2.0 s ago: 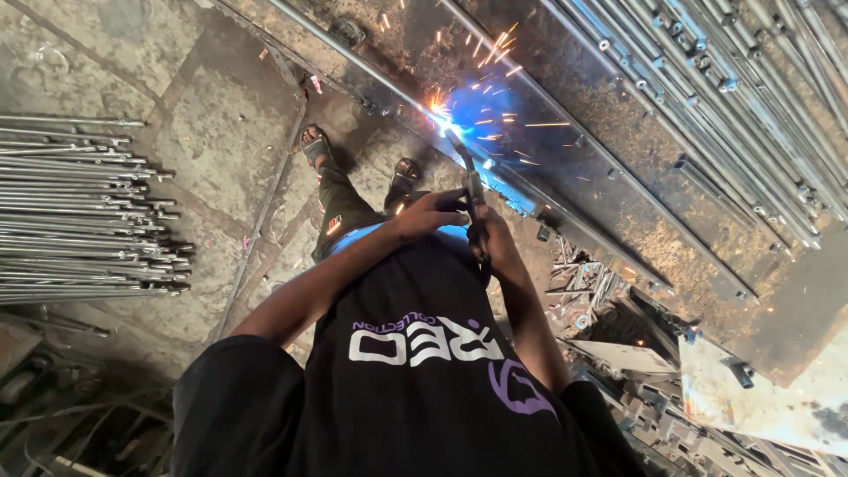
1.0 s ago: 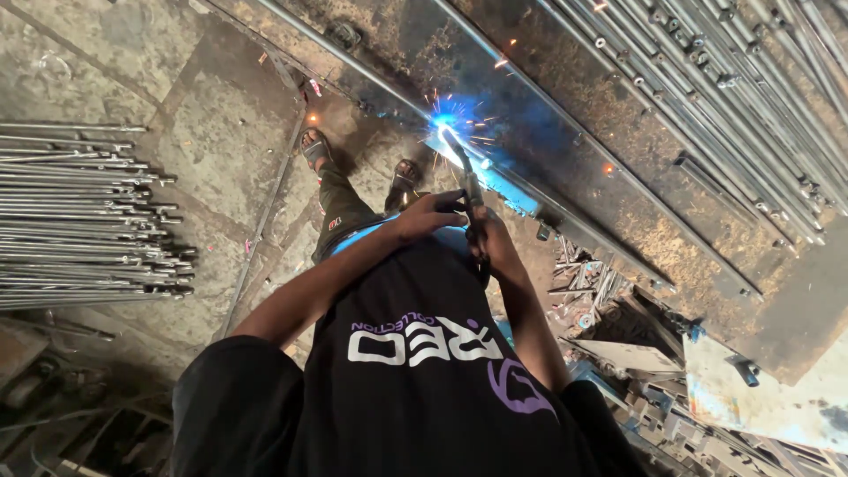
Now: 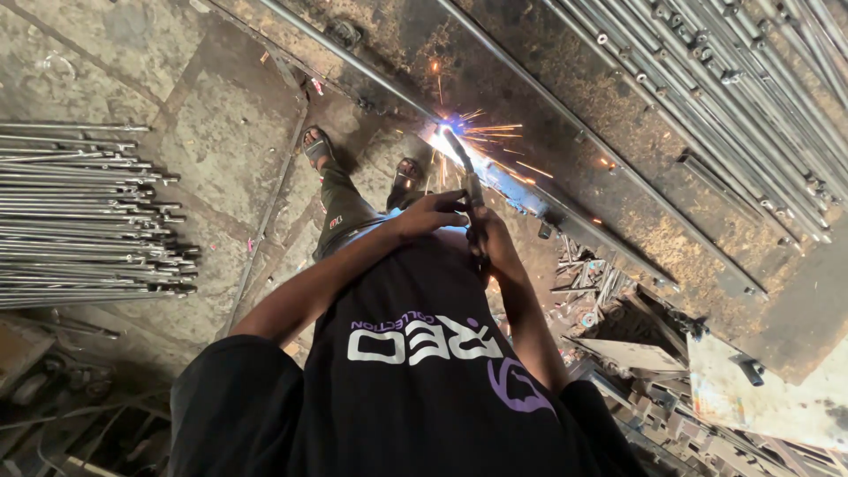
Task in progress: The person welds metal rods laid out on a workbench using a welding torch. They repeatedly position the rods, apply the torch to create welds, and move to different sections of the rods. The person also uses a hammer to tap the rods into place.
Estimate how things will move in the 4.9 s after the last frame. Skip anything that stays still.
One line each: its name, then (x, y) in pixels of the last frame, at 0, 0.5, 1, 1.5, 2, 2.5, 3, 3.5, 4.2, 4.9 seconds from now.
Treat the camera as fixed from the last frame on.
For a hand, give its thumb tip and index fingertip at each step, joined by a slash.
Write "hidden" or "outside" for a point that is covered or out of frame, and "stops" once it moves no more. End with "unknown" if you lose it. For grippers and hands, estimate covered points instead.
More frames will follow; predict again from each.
welding torch: (474, 191) (475, 190) (476, 191) (467, 178) (332, 129) (265, 64) (230, 3) (249, 21) (217, 1) outside
left hand: (464, 222)/(466, 192) (464, 222)/(469, 192) (463, 222)/(472, 195) (443, 213)/(459, 179) (306, 176)/(319, 130) (246, 119)/(251, 63) (225, 65)/(214, 9) (236, 58)/(223, 18) (232, 49)/(224, 12) (218, 44)/(214, 4)
right hand: (485, 205)/(470, 219) (485, 204)/(468, 213) (484, 206)/(470, 219) (479, 201)/(466, 195) (350, 154)/(344, 143) (290, 85)/(292, 97) (261, 25)/(273, 59) (279, 35)/(276, 43) (219, 2)/(239, 36) (240, 8)/(248, 37)

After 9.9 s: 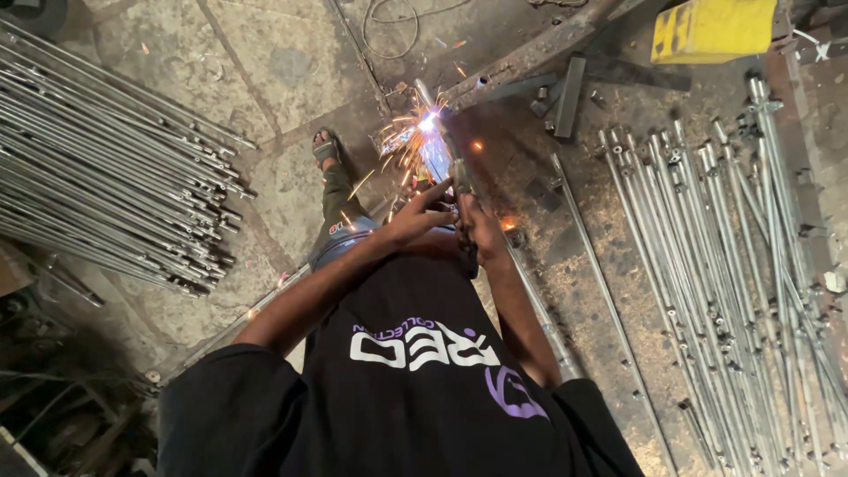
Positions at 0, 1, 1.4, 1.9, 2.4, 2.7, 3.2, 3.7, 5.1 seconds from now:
welding torch: (461, 179) (473, 197) (465, 281) (414, 337) (412, 357) (417, 359) (424, 351) (424, 328) (400, 231)
long steel rod: (537, 298) (537, 298) (537, 298) (533, 288) (504, 283) (502, 283) (509, 289) (502, 298) (578, 242)
left hand: (451, 216)/(451, 179) (454, 240)/(466, 196) (399, 230)/(410, 212) (420, 170)/(435, 161) (403, 154)/(407, 132) (403, 157)/(390, 131) (409, 166)/(392, 134) (413, 166)/(427, 163) (372, 219)/(384, 215)
right hand: (470, 195)/(463, 209) (474, 219)/(467, 209) (451, 294)/(451, 282) (396, 346)/(396, 335) (399, 364)/(394, 351) (400, 363)/(394, 351) (411, 358)/(403, 345) (412, 333)/(405, 325) (389, 243)/(410, 231)

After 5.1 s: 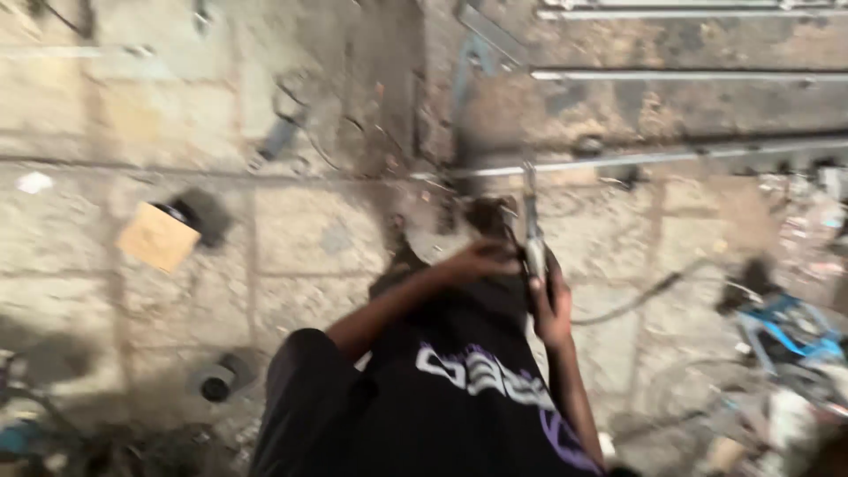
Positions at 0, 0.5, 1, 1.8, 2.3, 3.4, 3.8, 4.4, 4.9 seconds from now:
welding torch: (535, 252) (482, 237) (487, 233) (471, 216) (471, 213) (469, 216) (473, 213) stops
left hand: (510, 266)/(517, 250) (485, 255)/(484, 250) (478, 250)/(474, 244) (460, 226)/(461, 224) (460, 223)/(460, 222) (457, 222)/(459, 221) (461, 223)/(461, 222) stops
right hand: (534, 274)/(540, 247) (479, 273)/(497, 252) (479, 257)/(479, 250) (463, 230)/(464, 230) (461, 229)/(459, 232) (460, 228)/(465, 229) (462, 230)/(459, 232) stops

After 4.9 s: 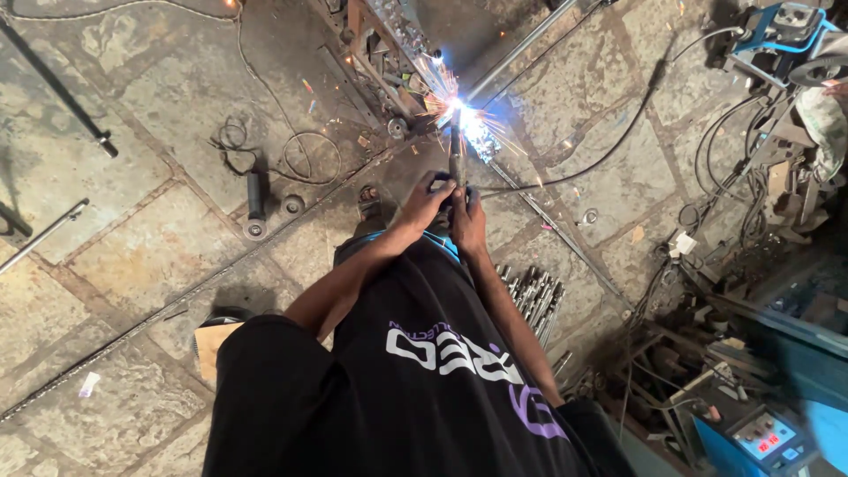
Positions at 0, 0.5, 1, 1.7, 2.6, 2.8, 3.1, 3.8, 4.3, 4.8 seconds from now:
welding torch: (457, 170) (461, 166) (466, 170) (520, 144) (426, 71) (433, 67) (420, 59) (416, 42) (469, 0) (435, 22)
left hand: (453, 183)/(453, 180) (456, 180)/(457, 177) (461, 186)/(460, 182) (478, 187)/(495, 194) (464, 174)/(463, 183) (468, 168)/(464, 171) (469, 150)/(467, 151) (466, 134)/(455, 128) (489, 134)/(483, 136) (505, 112)/(495, 102)
right hand: (457, 190)/(456, 195) (461, 186)/(459, 193) (466, 192)/(465, 188) (527, 164)/(512, 166) (443, 84)/(434, 107) (454, 74)/(442, 99) (444, 60)/(423, 75) (436, 43)/(415, 66) (493, 22)/(473, 54) (462, 23)/(447, 64)

